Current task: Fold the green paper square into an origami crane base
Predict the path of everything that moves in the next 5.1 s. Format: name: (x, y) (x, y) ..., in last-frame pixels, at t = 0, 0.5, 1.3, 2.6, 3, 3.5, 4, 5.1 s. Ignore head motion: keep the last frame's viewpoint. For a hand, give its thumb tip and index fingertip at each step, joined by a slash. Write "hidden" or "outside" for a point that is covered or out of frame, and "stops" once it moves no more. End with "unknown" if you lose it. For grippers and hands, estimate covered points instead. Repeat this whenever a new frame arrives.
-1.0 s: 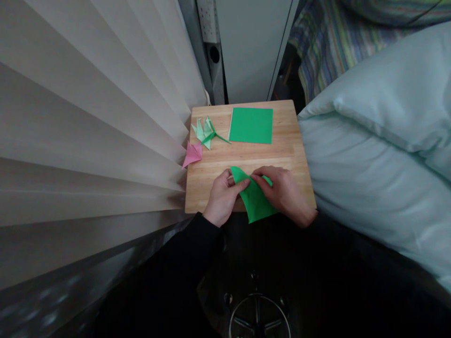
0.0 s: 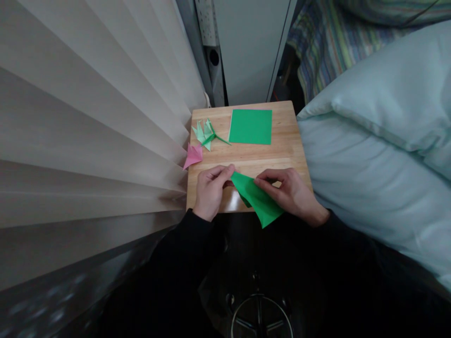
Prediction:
creased green origami paper: (261, 199) (256, 192) (267, 201) (260, 195) (250, 200) (250, 205) (251, 207) (258, 197)
left hand: (237, 165)/(237, 176) (246, 173)/(248, 181) (255, 192)/(250, 191) (255, 182)/(248, 177) (253, 182)/(248, 183) (255, 186)/(250, 185) (256, 185)/(249, 187) (247, 175)/(243, 181)
right hand: (254, 181)/(255, 191) (244, 195)/(253, 192) (263, 198)/(266, 202) (258, 193)/(259, 195) (248, 194)/(252, 200) (247, 194)/(261, 205) (248, 196)/(265, 207) (250, 191)/(252, 189)

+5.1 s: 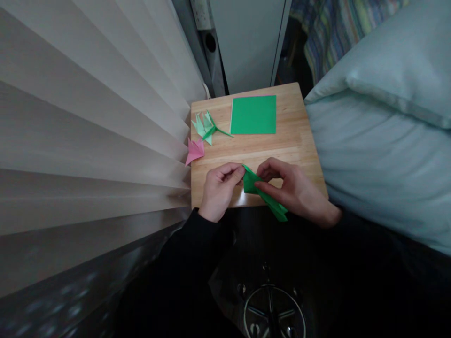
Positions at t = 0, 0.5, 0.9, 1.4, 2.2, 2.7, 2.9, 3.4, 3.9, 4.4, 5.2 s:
creased green origami paper: (264, 191) (268, 182) (268, 184) (267, 190) (269, 195) (271, 198) (267, 189) (271, 197) stops
left hand: (250, 168)/(247, 175) (259, 174)/(255, 177) (258, 175)/(254, 180) (257, 178)/(254, 184) (256, 189)/(252, 187) (260, 189)/(247, 185) (262, 181)/(251, 174) (259, 175)/(252, 179) (259, 175)/(256, 178) (251, 179)/(254, 171) (253, 171)/(249, 173)
right hand: (255, 185)/(257, 183) (258, 181)/(257, 178) (256, 183)/(256, 182) (257, 184)/(259, 187) (261, 189)/(264, 195) (259, 189)/(271, 196) (260, 182)/(266, 189) stops

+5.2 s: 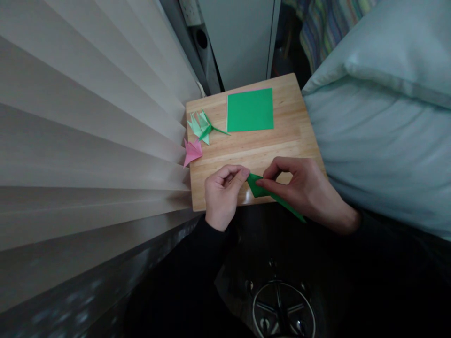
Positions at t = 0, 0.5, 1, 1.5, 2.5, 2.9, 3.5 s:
creased green origami paper: (269, 192) (271, 197) (272, 200) (270, 210) (238, 193) (240, 217) (262, 216)
left hand: (251, 169)/(247, 171) (243, 166)/(245, 173) (243, 172)/(245, 174) (249, 185)/(257, 187) (231, 155)/(228, 158) (246, 165)/(229, 162) (248, 169)/(234, 168)
right hand: (256, 181)/(265, 187) (251, 184)/(259, 186) (256, 185)/(260, 185) (261, 186)/(259, 191) (237, 158)/(238, 162) (231, 182)/(233, 169) (236, 179)/(248, 177)

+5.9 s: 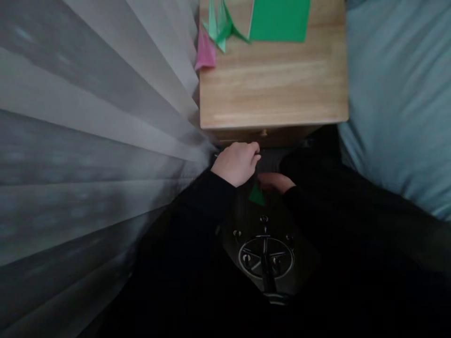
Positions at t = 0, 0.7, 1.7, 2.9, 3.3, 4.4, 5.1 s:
creased green origami paper: hidden (271, 62) (296, 80) (306, 71) (288, 99) (278, 97) (285, 96)
left hand: (257, 157)/(260, 157) (276, 41)/(263, 50) (296, 30)/(282, 47) (310, 40)/(291, 62) (293, 46)/(291, 71) (288, 60)/(285, 80) (291, 52)/(295, 68)

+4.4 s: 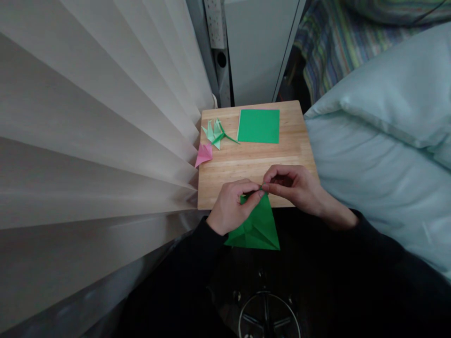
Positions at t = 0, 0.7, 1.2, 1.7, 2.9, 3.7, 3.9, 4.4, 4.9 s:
creased green origami paper: (256, 225) (262, 224) (265, 206) (275, 205) (276, 215) (279, 224) (279, 225) (276, 225) (272, 211)
left hand: (264, 192)/(264, 201) (264, 188)/(269, 194) (253, 175)/(258, 180) (266, 189)/(254, 193) (271, 190)/(260, 190) (264, 180)/(259, 186) (265, 179)/(259, 187) (261, 178)/(255, 187) (265, 180)/(258, 185)
right hand: (259, 190)/(266, 189) (260, 179)/(266, 184) (260, 183)/(270, 178) (271, 180)/(274, 180) (263, 194)/(263, 198) (259, 193)/(266, 201) (259, 194)/(264, 202) (258, 194)/(260, 200) (264, 178)/(264, 184)

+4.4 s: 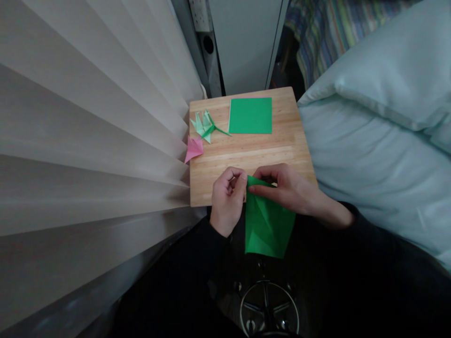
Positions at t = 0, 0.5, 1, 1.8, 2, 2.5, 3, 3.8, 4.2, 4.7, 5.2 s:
creased green origami paper: (268, 219) (264, 205) (261, 169) (263, 175) (263, 177) (262, 175) (261, 176) (275, 191) (277, 194) (273, 171) (273, 155)
left hand: (252, 171)/(247, 181) (256, 174)/(249, 179) (251, 160)/(246, 163) (256, 166)/(253, 168) (255, 167)/(253, 168) (247, 162)/(242, 162) (247, 160)/(244, 163) (256, 167)/(253, 170) (255, 167)/(253, 171) (252, 141)/(250, 148) (252, 126)/(251, 137)
right hand: (250, 188)/(252, 194) (254, 171)/(256, 177) (253, 172)/(254, 174) (256, 170)/(258, 176) (256, 171)/(260, 178) (256, 170)/(262, 177) (256, 172)/(262, 178) (250, 173)/(256, 179) (251, 174)/(256, 181) (249, 152)/(255, 159) (253, 136)/(254, 144)

